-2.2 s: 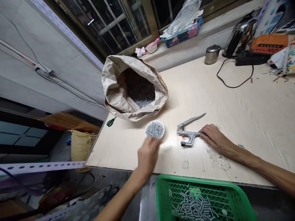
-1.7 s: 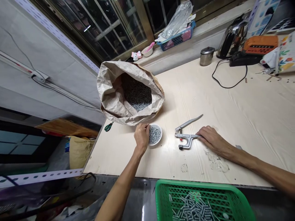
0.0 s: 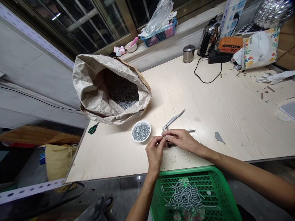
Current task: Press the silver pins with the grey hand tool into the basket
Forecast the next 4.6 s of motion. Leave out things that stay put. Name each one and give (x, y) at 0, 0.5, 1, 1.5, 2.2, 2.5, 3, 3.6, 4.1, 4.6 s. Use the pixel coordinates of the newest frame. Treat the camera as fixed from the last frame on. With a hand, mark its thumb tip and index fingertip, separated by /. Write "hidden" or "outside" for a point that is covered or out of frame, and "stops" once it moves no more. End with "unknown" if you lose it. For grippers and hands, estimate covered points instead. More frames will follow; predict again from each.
grey hand press pliers: (170, 126) (170, 126) (174, 133) (174, 132) (175, 132) (176, 132) (176, 132) (175, 133) (176, 132) (184, 127)
small silver pin: (164, 137) (168, 135) (167, 141) (169, 140) (170, 139) (170, 142) (170, 142) (170, 142) hidden hidden
left hand: (167, 138)/(167, 138) (169, 136)/(169, 136) (168, 138)/(167, 140) (173, 136)/(166, 144) (174, 138)/(168, 144) (172, 141)/(170, 145) (173, 141)/(171, 145) (175, 140)/(170, 146) (177, 137)/(173, 128) (183, 132)/(184, 120)
right hand: (165, 137)/(162, 135) (169, 133)/(169, 135) (183, 132)/(184, 134) (184, 129)/(186, 134) (186, 128)/(188, 135) (188, 129)/(188, 136) (183, 137)/(178, 121) (184, 133)/(186, 124) (185, 131)/(185, 124) (192, 133)/(190, 124)

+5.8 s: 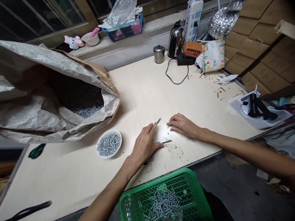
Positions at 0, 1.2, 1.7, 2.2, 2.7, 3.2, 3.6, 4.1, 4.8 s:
grey hand press pliers: (157, 136) (147, 149) (139, 144) (147, 148) (146, 151) (147, 153) stops
small silver pin: hidden hidden (139, 156) (137, 158) (136, 160) (142, 164) (143, 165) stops
left hand: (162, 140)/(158, 126) (145, 184)/(148, 184) (140, 157)/(144, 156) (155, 169)/(158, 167) (133, 160)/(136, 162) (141, 163)/(143, 164) (144, 163)/(144, 169) (144, 164)/(144, 171) (144, 164)/(144, 172)
right hand: (170, 128)/(167, 125) (157, 142)/(151, 140) (142, 155)/(138, 157) (150, 127)/(148, 130) (154, 148)/(156, 147) (157, 146)/(159, 151) (157, 146)/(160, 151) (155, 154)/(152, 144) (159, 150)/(148, 137)

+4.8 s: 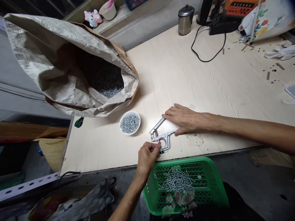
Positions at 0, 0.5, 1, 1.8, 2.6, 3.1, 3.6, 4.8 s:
grey hand press pliers: (164, 136) (169, 130) (172, 128) (161, 136) (166, 120) (164, 122) (164, 123) (163, 127)
left hand: (160, 144)/(160, 151) (172, 133)/(169, 118) (174, 128)/(173, 128) (159, 142)/(155, 149) (158, 142)/(158, 142) (133, 132)/(135, 130) (129, 123)/(134, 123) (159, 135)/(156, 139)
right hand: (175, 134)/(165, 120) (179, 134)/(173, 122) (175, 125)/(177, 126) (168, 134)/(170, 133) (173, 121)/(172, 122) (171, 123)/(171, 123) (170, 123)/(171, 123) (171, 123)/(173, 127)

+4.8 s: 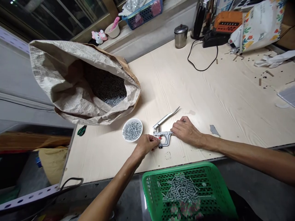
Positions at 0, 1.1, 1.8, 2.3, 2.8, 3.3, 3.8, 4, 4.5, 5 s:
grey hand press pliers: (165, 133) (166, 136) (166, 136) (171, 129) (175, 130) (165, 139) (165, 138) (164, 135) (165, 129) (165, 130)
small silver pin: (159, 141) (160, 145) (161, 146) hidden hidden hidden (152, 147) (155, 146) hidden hidden
left hand: (161, 141)/(158, 146) (163, 145)/(159, 148) (164, 143)/(161, 147) (173, 136)/(170, 122) (178, 131)/(176, 131) (155, 139)/(156, 135) (150, 144)/(155, 151) (155, 146)/(157, 148) (165, 173)/(168, 169) (133, 126)/(134, 128)
right hand: (173, 129)/(175, 133) (173, 132)/(174, 135) (178, 136)/(170, 120) (180, 134)/(175, 125) (180, 129)/(182, 130) (177, 139)/(173, 132) (173, 136)/(174, 137) (173, 133)/(173, 135) (174, 129)/(173, 130) (173, 129)/(173, 130)

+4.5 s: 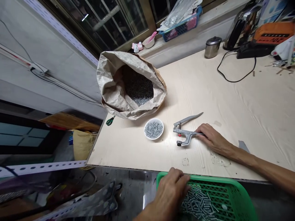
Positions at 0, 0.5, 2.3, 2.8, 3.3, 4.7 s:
small silver pin: hidden hidden hidden (143, 137) (153, 138) (181, 143)
left hand: (182, 176)/(186, 173) (155, 124)/(155, 126) unknown

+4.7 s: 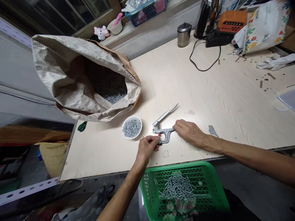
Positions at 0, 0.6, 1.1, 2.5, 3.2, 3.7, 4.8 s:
grey hand press pliers: (165, 131) (165, 132) (164, 133) (164, 132) (171, 126) (173, 129) (168, 126)
left hand: (162, 137)/(160, 140) (163, 139)/(160, 142) (164, 141)/(160, 143) (161, 140)/(160, 142) (173, 134)/(173, 118) (176, 129)/(174, 132) (160, 143)/(161, 141)
right hand: (179, 126)/(177, 131) (179, 127)/(177, 133) (178, 129)/(176, 133) (177, 133)/(169, 117) (180, 134)/(174, 123) (178, 126)/(180, 128) (175, 125)/(173, 125)

